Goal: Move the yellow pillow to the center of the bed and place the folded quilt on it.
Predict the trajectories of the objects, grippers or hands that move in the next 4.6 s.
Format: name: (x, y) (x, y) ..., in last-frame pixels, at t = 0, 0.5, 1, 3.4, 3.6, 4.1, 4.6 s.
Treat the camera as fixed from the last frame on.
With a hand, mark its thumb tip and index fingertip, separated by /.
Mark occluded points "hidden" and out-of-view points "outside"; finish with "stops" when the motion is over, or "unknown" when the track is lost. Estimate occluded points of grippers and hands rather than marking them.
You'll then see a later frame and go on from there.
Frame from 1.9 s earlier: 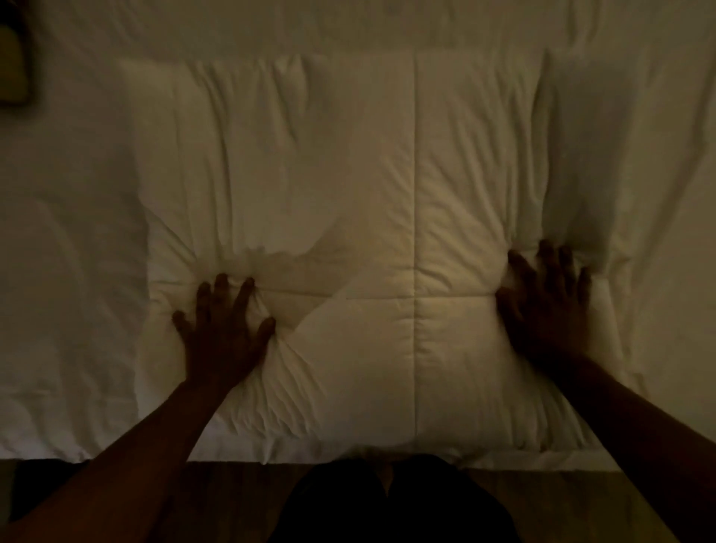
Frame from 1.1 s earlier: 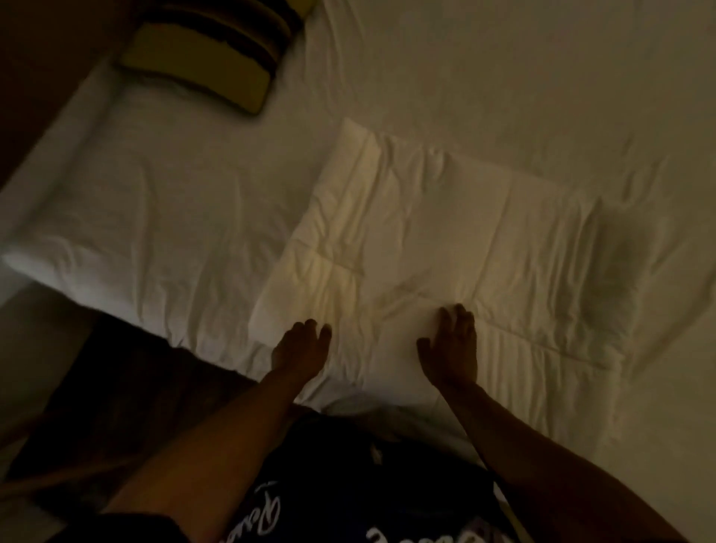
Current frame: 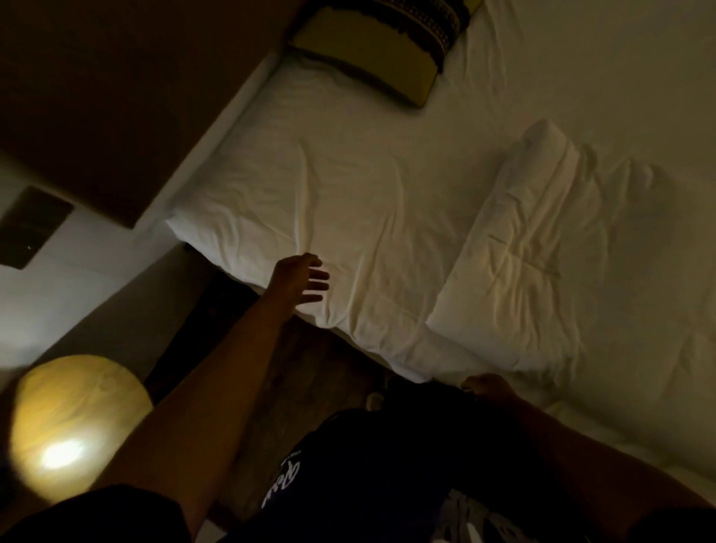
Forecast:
yellow pillow with patterned black band: (386, 28) (386, 28) (386, 28) (574, 82) stops
left hand: (317, 256)/(324, 267) (276, 278)/(280, 286) (265, 198)/(266, 207) (505, 110)/(501, 85) (482, 129)/(479, 115) (464, 216)/(460, 216) (482, 254)/(469, 239)

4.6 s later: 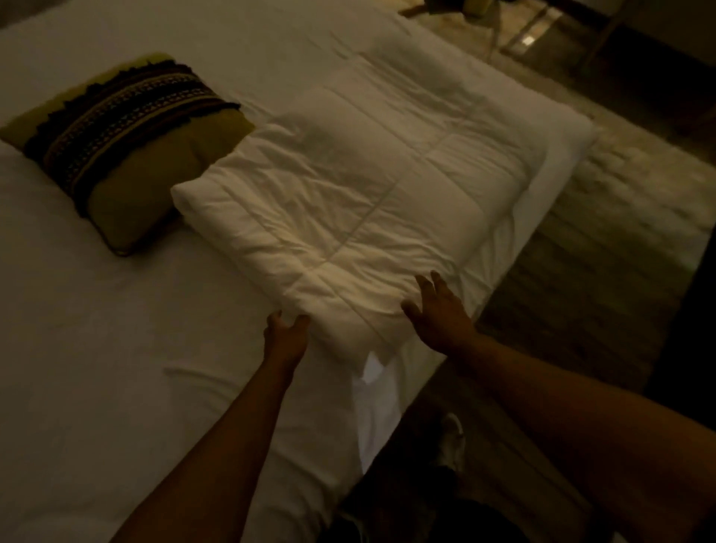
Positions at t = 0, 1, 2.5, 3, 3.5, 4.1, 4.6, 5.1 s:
folded white quilt: (375, 196) (375, 196) (377, 194) (391, 183) (406, 170) (441, 250) (382, 458) (179, 494)
left hand: (310, 309)/(284, 311) (325, 260)/(294, 277) (309, 228)/(292, 261) unknown
right hand: (404, 302)/(420, 275) (460, 150)/(466, 133) (417, 114)/(439, 110) unknown

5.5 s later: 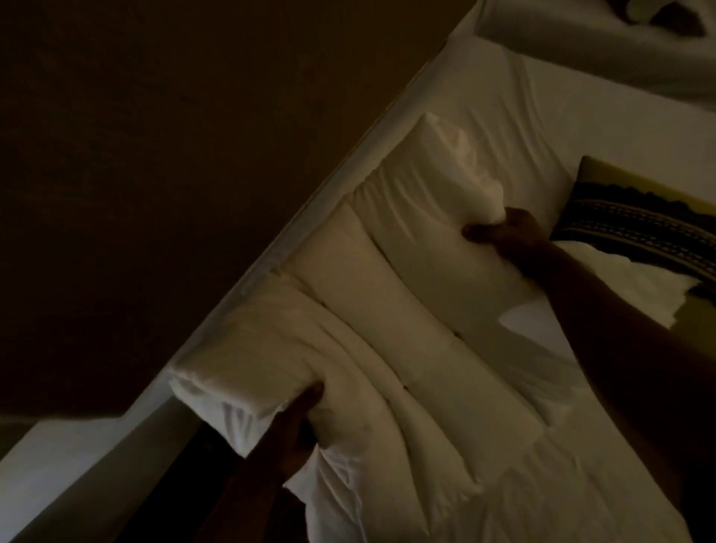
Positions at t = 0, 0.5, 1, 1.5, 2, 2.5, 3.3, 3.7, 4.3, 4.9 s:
folded white quilt: (386, 341) (411, 202) (420, 219) (412, 226) (428, 223) stops
yellow pillow with patterned black band: (649, 235) (649, 235) (649, 235) (649, 235) (649, 235) (649, 235) (649, 235) (649, 235) (649, 235) (655, 263)
left hand: (329, 376)/(324, 382) (362, 243)/(371, 256) (292, 235)/(300, 245) (288, 244)/(286, 240) (351, 231)/(336, 206) (392, 218)/(388, 196) (420, 191)/(414, 167) (435, 188)/(420, 175) (485, 265)/(488, 235) (570, 273)/(556, 266)
right hand: (457, 221)/(476, 218) (460, 86)/(507, 55) (415, 258)/(442, 242) (469, 325)/(485, 343) (444, 265)/(469, 249) (439, 241)/(459, 223) (476, 215)/(499, 200) (491, 220)/(511, 210) (475, 286)/(500, 273) (607, 313)/(616, 331)

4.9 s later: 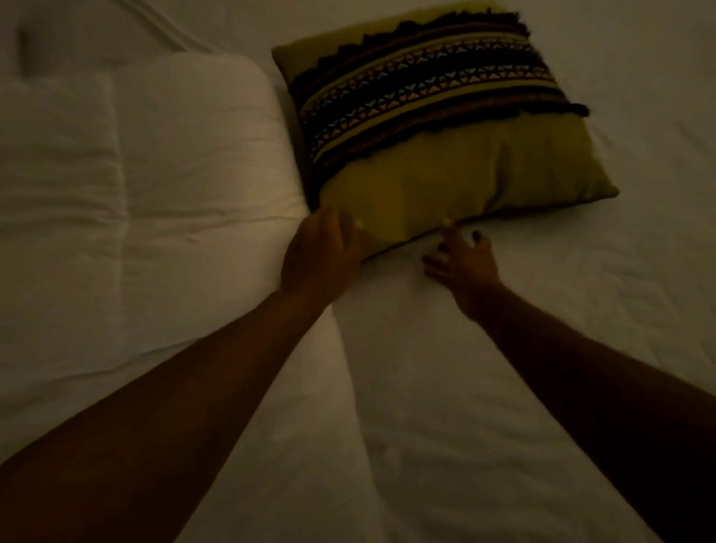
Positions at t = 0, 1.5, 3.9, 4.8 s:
yellow pillow with patterned black band: (436, 118) (513, 329) (295, 526) outside
left hand: (356, 220)/(339, 219) (435, 456)/(396, 433) outside/(65, 485) outside
right hand: (442, 225)/(469, 230) (630, 460)/(606, 444) (522, 435)/(505, 417) outside/(31, 173)

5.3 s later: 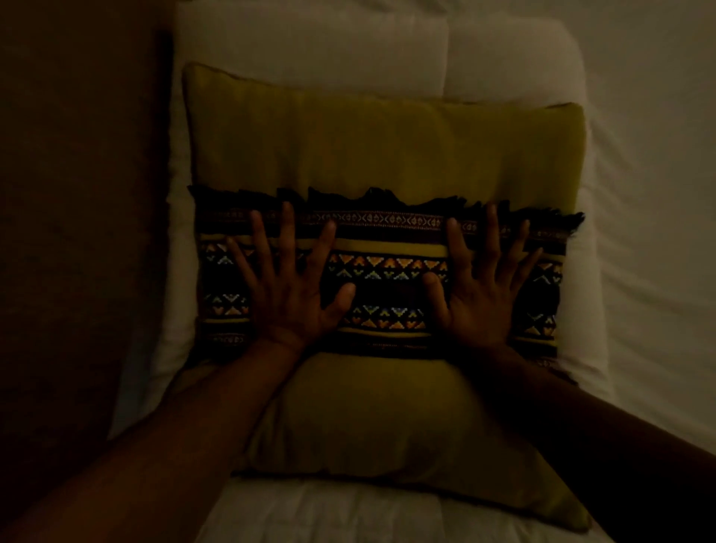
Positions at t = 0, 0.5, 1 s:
left hand: (352, 274)/(326, 218) (337, 179)/(298, 124) (360, 214)/(330, 157)
right hand: (426, 265)/(451, 219) (459, 212)/(482, 155) (453, 207)/(474, 162)

